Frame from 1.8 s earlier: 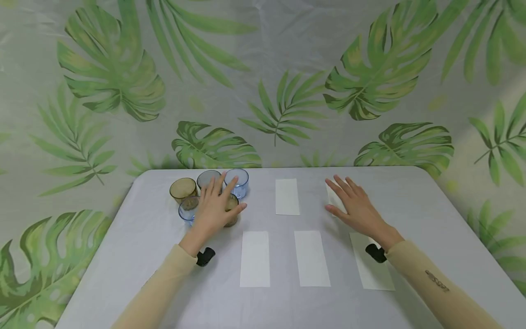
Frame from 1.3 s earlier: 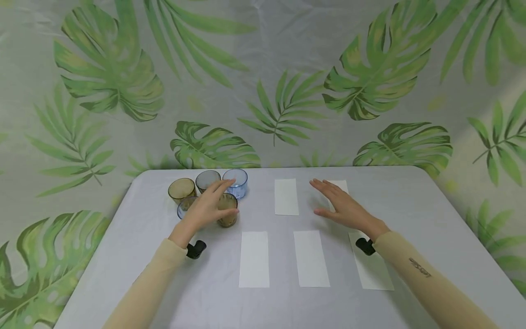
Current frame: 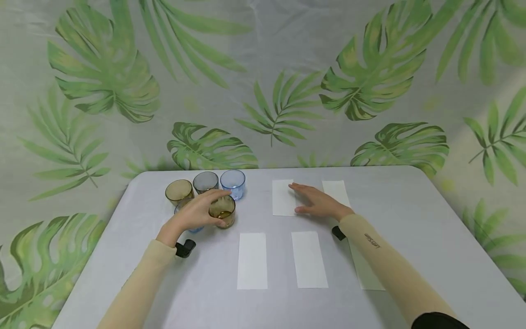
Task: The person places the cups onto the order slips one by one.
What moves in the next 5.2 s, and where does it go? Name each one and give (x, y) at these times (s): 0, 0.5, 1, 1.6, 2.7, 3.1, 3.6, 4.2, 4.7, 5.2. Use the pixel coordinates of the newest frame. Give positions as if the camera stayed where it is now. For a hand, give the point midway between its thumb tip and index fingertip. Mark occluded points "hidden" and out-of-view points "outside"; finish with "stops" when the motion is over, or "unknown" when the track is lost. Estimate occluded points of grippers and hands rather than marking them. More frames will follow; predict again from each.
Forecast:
amber glass cup: (222, 211) (223, 211) (240, 204) (263, 197) (285, 191) stops
left hand: (233, 208) (233, 207) (249, 200) (272, 192) (293, 185) (293, 184) (291, 184) (271, 183) (247, 180) (236, 178)
right hand: (296, 197) (294, 198) (295, 200) (294, 200) (295, 200) (295, 200) (295, 200) (300, 197) (312, 196) (325, 196)

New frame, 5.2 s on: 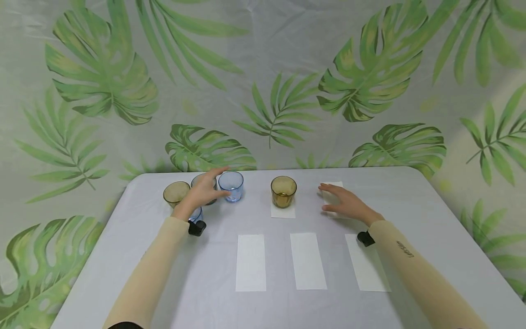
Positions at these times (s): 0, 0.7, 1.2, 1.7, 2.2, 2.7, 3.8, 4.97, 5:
blue glass cup: (231, 186) (231, 186) (232, 186) (232, 187) (241, 184) (256, 187) (306, 197) (328, 195) (329, 195)
left hand: (234, 180) (237, 180) (237, 180) (237, 180) (246, 178) (261, 181) (310, 191) (332, 188) (332, 188)
right hand: (323, 197) (341, 197) (345, 198) stops

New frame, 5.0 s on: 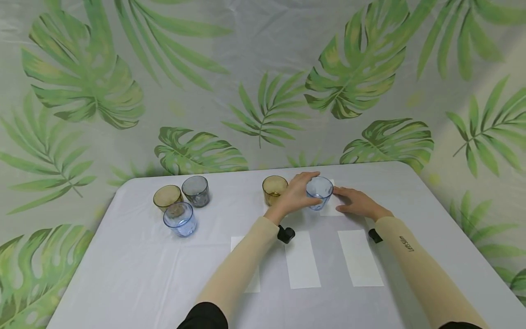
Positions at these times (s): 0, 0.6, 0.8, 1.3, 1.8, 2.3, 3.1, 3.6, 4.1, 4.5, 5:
blue glass cup: (320, 193) (326, 191) (328, 191) stops
left hand: (323, 186) (329, 183) (330, 183) (336, 183) (337, 182) (331, 182) (304, 189) (267, 194) (226, 199) (200, 203) (180, 211)
right hand: (336, 198) (338, 198) (338, 197) (338, 199) (338, 198) (339, 197) (347, 197) (350, 199) (354, 204) (356, 211) (361, 219)

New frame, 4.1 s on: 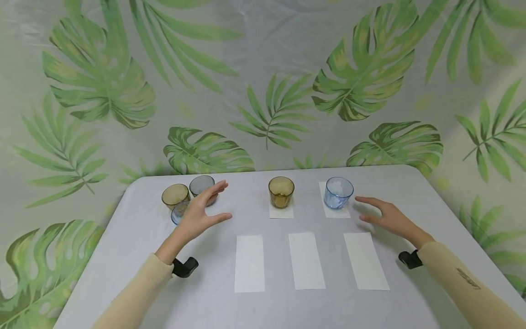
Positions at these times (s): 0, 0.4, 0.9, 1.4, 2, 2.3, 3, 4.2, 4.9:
blue glass cup: (181, 217) (181, 217) (181, 217) (181, 217) (188, 219) (188, 219) (188, 219) (214, 217) (249, 217)
left hand: (233, 198) (207, 202) (188, 209) (185, 215) (187, 214) (188, 215) (190, 214) (215, 213) (249, 213)
right hand: (360, 207) (362, 213) (367, 222) (370, 231) (372, 241) (373, 245) (369, 253) stops

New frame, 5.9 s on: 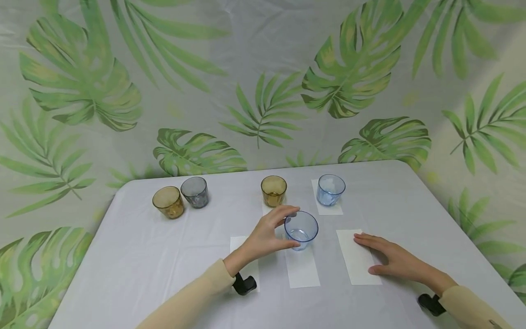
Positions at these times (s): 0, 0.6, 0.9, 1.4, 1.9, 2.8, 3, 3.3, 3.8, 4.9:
blue glass cup: (301, 230) (329, 239) (342, 243) (361, 249) stops
left hand: (302, 226) (330, 235) (342, 238) (362, 243) (368, 244) (368, 244) (368, 244) (355, 237) (315, 222) (220, 206)
right hand: (360, 252) (360, 253) (362, 252) (362, 252) (367, 250) (367, 250) (369, 248) (371, 247) (373, 244) (346, 238)

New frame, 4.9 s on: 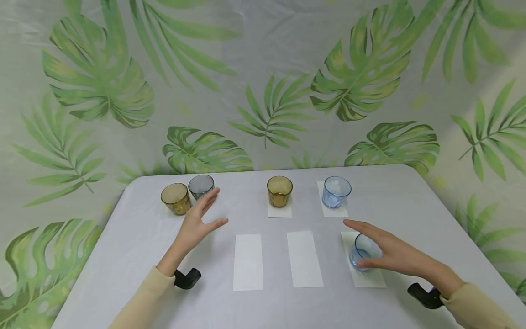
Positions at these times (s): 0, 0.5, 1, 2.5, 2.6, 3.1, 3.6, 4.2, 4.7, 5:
amber glass cup: (176, 198) (176, 198) (176, 198) (177, 199) (177, 199) (177, 198) (176, 199) (176, 203) (190, 207) (200, 211)
left hand: (227, 203) (202, 202) (178, 199) (176, 196) (175, 196) (176, 195) (176, 195) (177, 199) (190, 202) (200, 207)
right hand: (351, 239) (337, 240) (325, 243) (312, 253) stops

